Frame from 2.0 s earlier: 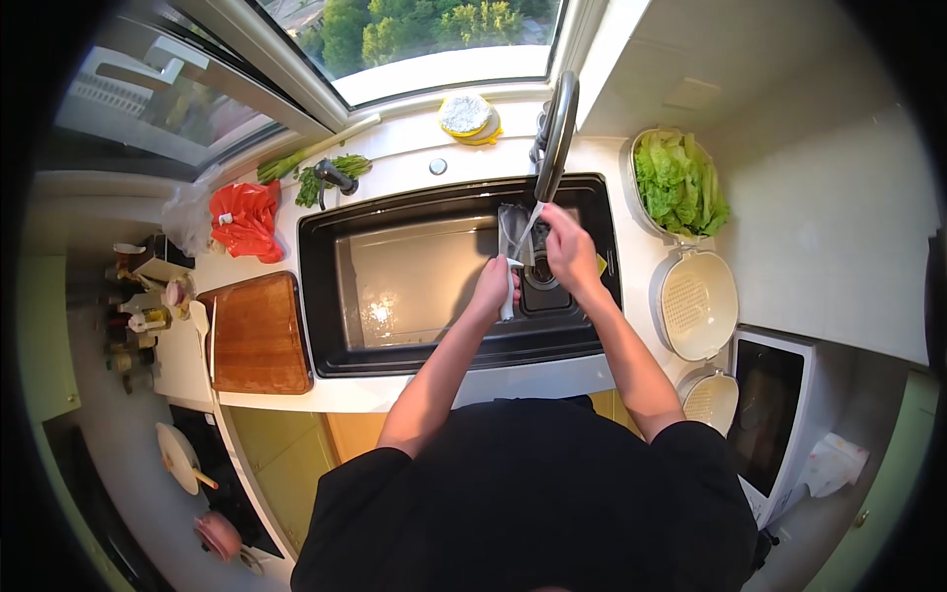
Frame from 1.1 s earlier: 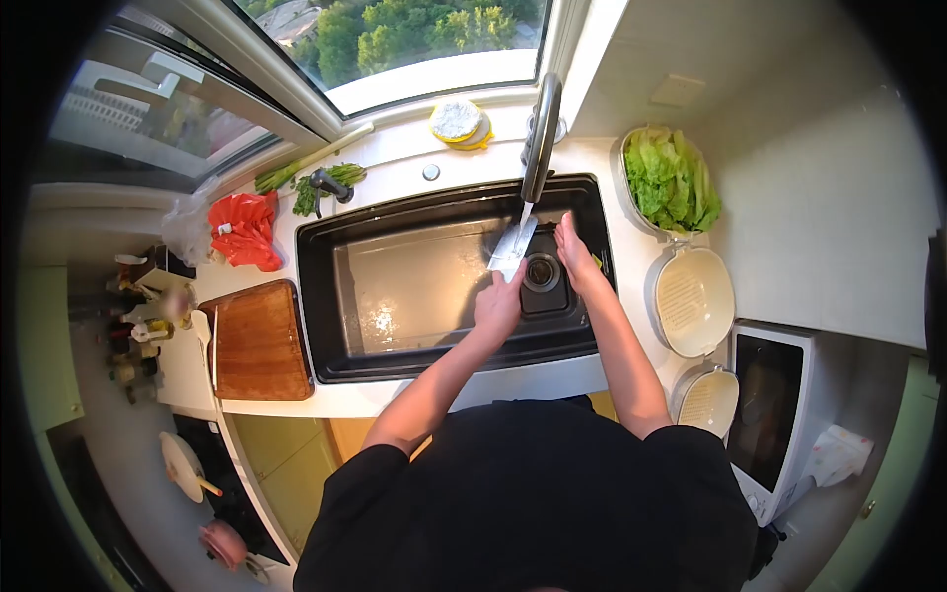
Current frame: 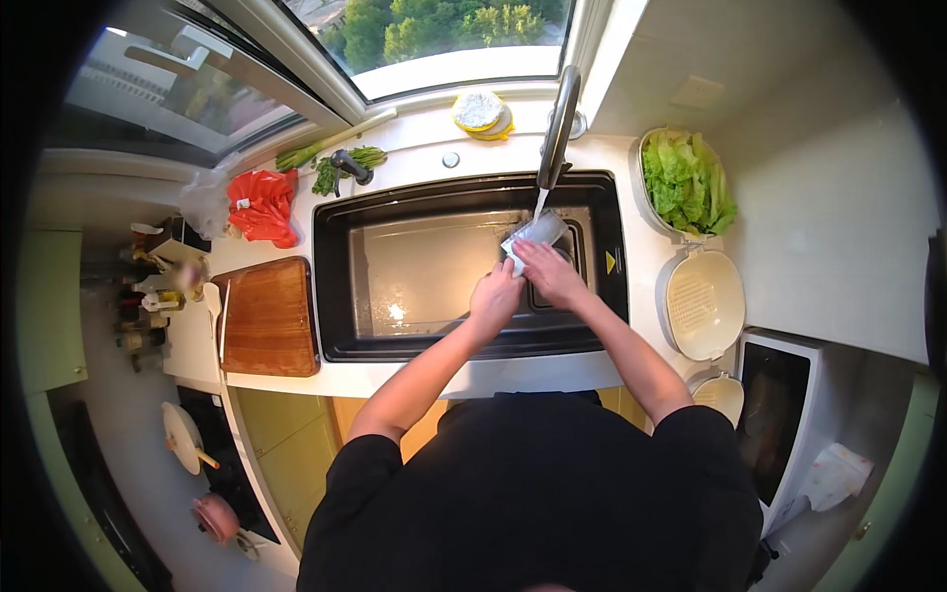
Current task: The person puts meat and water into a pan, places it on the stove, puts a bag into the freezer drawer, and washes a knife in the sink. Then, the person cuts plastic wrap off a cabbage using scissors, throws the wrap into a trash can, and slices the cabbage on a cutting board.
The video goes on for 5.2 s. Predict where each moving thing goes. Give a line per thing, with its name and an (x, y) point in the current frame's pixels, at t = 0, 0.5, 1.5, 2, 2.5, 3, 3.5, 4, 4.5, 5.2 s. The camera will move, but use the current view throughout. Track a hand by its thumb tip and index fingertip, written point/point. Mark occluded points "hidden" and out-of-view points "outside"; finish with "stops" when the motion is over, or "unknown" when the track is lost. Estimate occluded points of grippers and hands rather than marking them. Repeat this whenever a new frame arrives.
cleaver with white handle: (527, 244) (535, 229) (262, 315) hidden hidden hidden hidden hidden hidden (251, 331)
green cabbage: hidden hidden hidden (672, 561) (672, 561) (672, 561) (670, 575) (662, 554) (665, 536) (695, 514)
translucent plastic bag: hidden hidden hidden (685, 558) (685, 558) (685, 559) (666, 566) (659, 545) (659, 529) (686, 506)
left hand: (518, 287)/(514, 287) (512, 282)/(508, 285) (258, 345)/(264, 356) unknown
right hand: (525, 270)/(517, 247) (600, 132)/(562, 141) (539, 295)/(543, 288) unknown

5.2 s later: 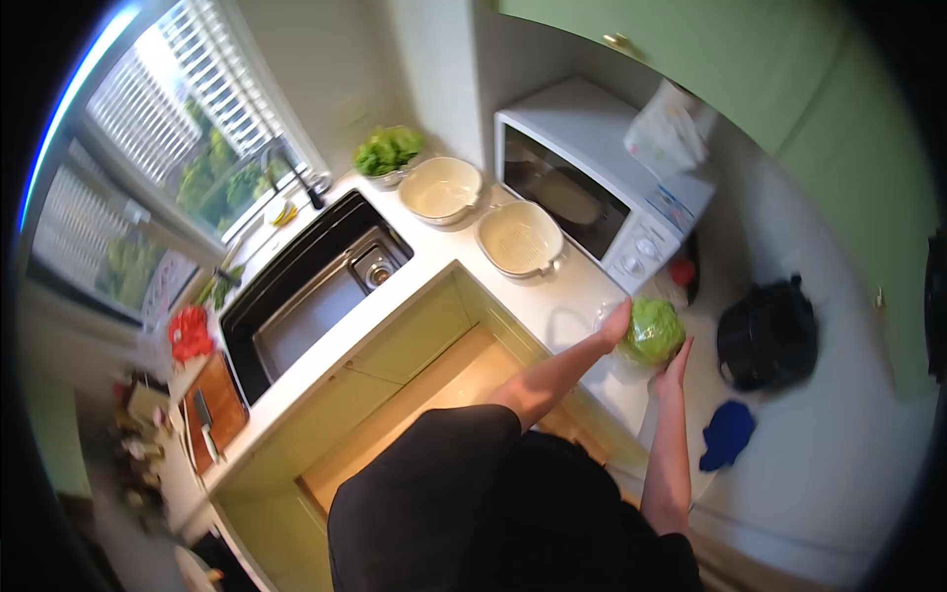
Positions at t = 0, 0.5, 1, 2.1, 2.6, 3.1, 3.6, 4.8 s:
green cabbage: (651, 332) (637, 325) (641, 331) (265, 386) (265, 395) (259, 395) (205, 387) (242, 385)
translucent plastic bag: (638, 337) (624, 323) (625, 333) (270, 400) (261, 402) (255, 402) (202, 391) (254, 391)
clear plastic wrap: hidden hidden hidden (259, 389) (260, 395) (257, 395) (205, 387) (242, 385)
red-handled scissors: hidden hidden hidden (116, 389) (116, 389) (119, 390) (76, 388) (277, 382)
left hand: (628, 299)/(634, 305) (637, 309)/(631, 290) (631, 311)/(614, 303) (238, 396)/(245, 395) (126, 395)/(128, 394) (117, 389)/(118, 386) (78, 402)/(74, 395) (225, 379)/(229, 371)
right hand: (692, 340)/(676, 332) (670, 339)/(661, 341) (676, 341)/(657, 329) (269, 369)/(281, 358) (258, 370)/(271, 364) (255, 364)/(268, 360) (205, 347)/(210, 346) (265, 381)/(273, 388)

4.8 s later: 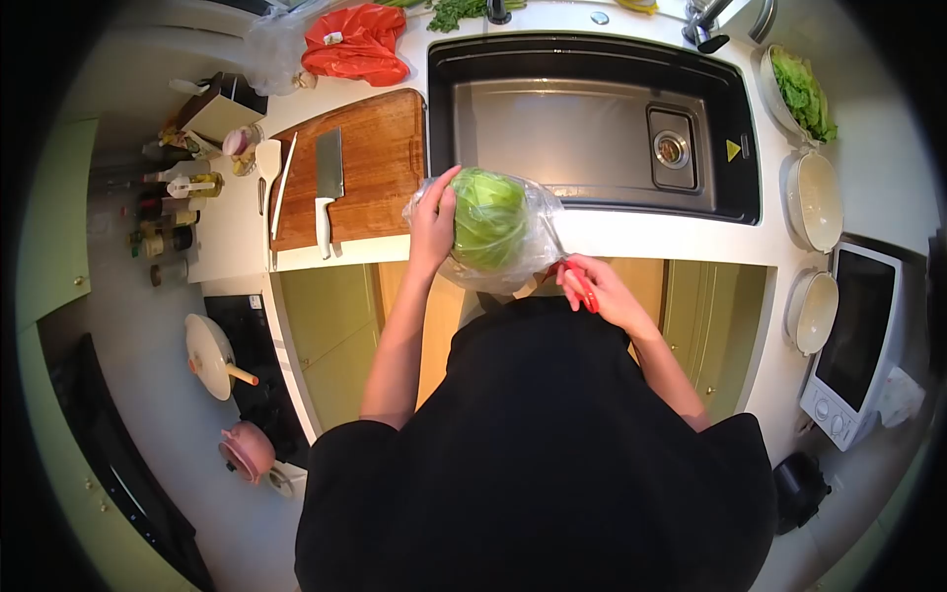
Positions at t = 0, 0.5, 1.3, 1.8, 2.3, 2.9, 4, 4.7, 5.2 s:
green cabbage: (485, 219) (496, 220) (506, 228) (510, 231) (504, 228) (500, 230) (505, 232) (485, 230) (473, 237)
clear plastic wrap: (485, 219) (496, 220) (504, 228) (510, 231) (503, 231) (499, 233) (505, 236) (486, 232) (474, 239)
red-handled scissors: (570, 269) (543, 274) (536, 279) (541, 272) (530, 278) (527, 273) (545, 224) (544, 214) (554, 273)
left hand: (453, 190)/(459, 172) (474, 203)/(475, 185) (497, 219)/(488, 216) (506, 234)/(498, 225) (494, 220)/(485, 218) (493, 221)/(482, 222) (487, 232)/(480, 230) (514, 270)/(438, 216) (494, 280)/(443, 208)
right hand: (566, 270)/(564, 281) (539, 277)/(539, 283) (534, 286)/(530, 287) (538, 282)/(533, 283) (531, 284)/(525, 291) (530, 282)/(522, 293) (525, 236)/(540, 232) (524, 232)/(540, 233) (537, 273)/(549, 297)

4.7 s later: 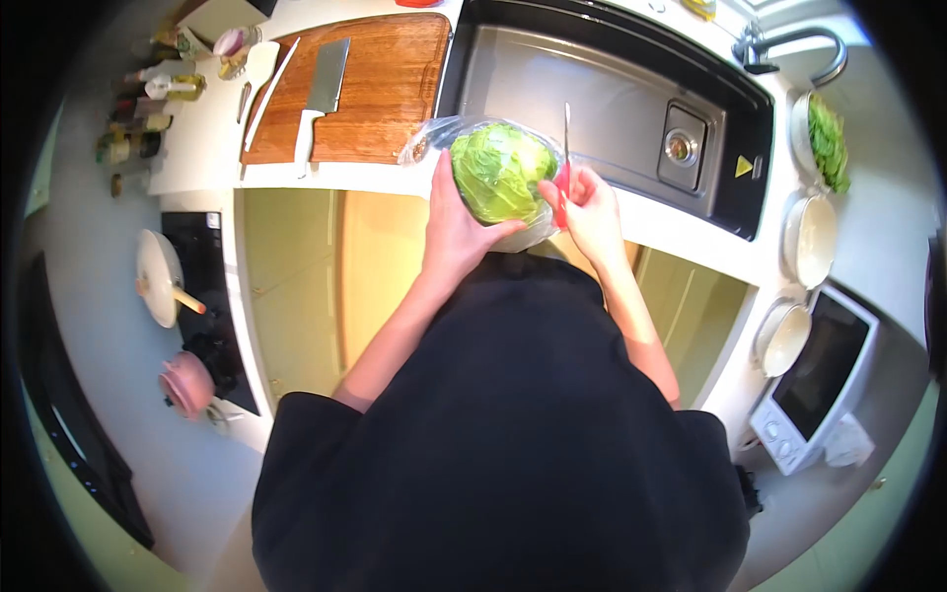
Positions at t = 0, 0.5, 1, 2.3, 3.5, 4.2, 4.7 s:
red-handled scissors: (565, 173) (557, 236) (554, 233) (550, 220) (553, 178) (554, 180) (574, 224)
left hand: (519, 224)/(449, 148) (496, 231)/(457, 140) unknown
right hand: (543, 186)/(558, 191) (553, 233)/(557, 261) (552, 231)/(554, 261) (542, 217)/(545, 245) (530, 199)/(546, 194) (532, 200)/(545, 195) (561, 230)/(567, 246)

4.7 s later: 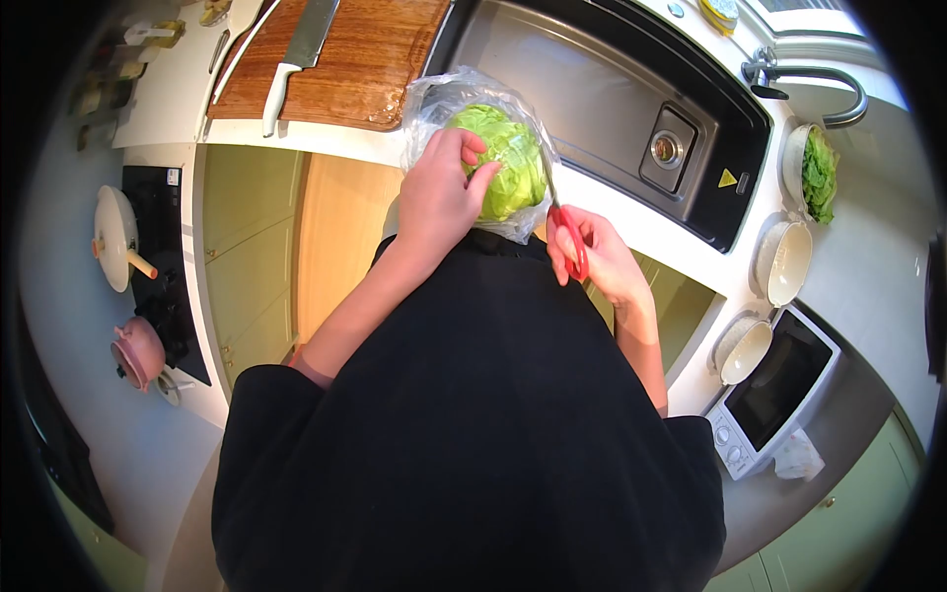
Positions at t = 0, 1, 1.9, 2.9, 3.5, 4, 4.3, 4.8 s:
clear plastic wrap: (499, 164) (490, 163) (492, 162) (492, 159) (490, 161) (492, 162) (486, 165) (454, 171)
red-handled scissors: (561, 221) (535, 223) (536, 215) (521, 209) (525, 213) (521, 194) (544, 150) (532, 149)
left hand: (492, 166)/(477, 152) (479, 167)/(471, 153) (481, 167)/(471, 153) (485, 167)/(479, 152) (485, 167)/(478, 167) (485, 175)/(479, 175) (461, 168)/(459, 168) (421, 187)/(410, 196)
right hand: (547, 226)/(549, 242) (535, 218)/(533, 251) (531, 215)/(534, 242) (514, 217)/(513, 231) (520, 209)/(527, 243) (509, 196)/(517, 225) (511, 167)/(541, 169) (498, 170)/(541, 172)

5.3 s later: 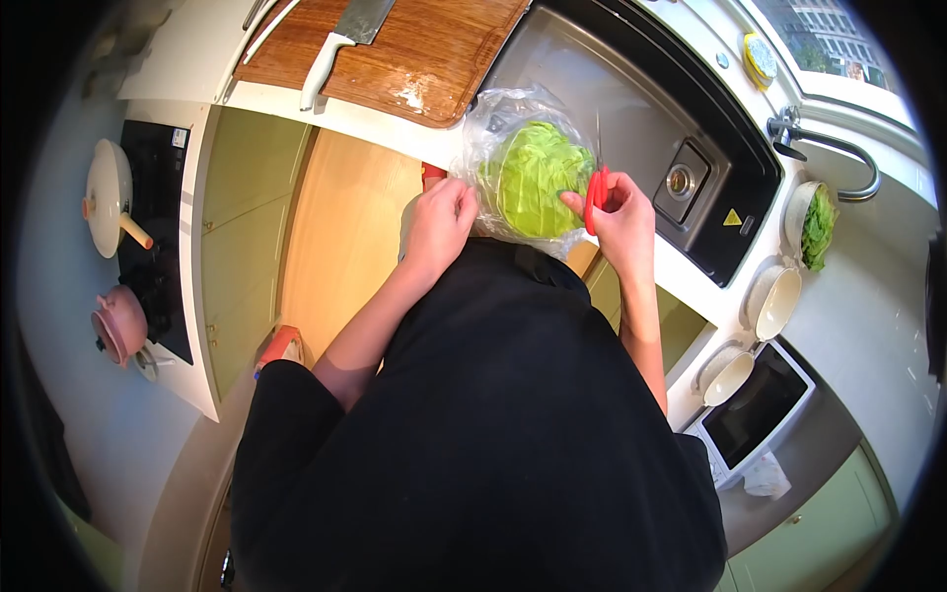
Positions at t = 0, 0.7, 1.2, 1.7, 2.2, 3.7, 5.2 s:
green cabbage: (542, 179) (536, 179) (524, 173) (545, 163) (568, 172) (589, 168) (669, 209)
clear plastic wrap: (511, 191) (505, 190) (499, 196) (514, 210) (519, 190) (518, 196) (661, 161)
red-handled scissors: (598, 178) (567, 193) (556, 147) (604, 113) (633, 184) (658, 172) (613, 266)
left hand: (478, 192)/(465, 201) (493, 208)/(481, 210) (473, 206)/(458, 211) (478, 165)/(480, 170) (515, 101)/(528, 105) (570, 176)/(553, 133) (616, 26)/(630, 29)
right hand: (569, 193)/(597, 199) (540, 198)/(573, 193) (540, 167)/(566, 152) (583, 133)/(597, 126) (616, 185)/(613, 182) (643, 171)/(643, 167) (706, 246)/(691, 193)

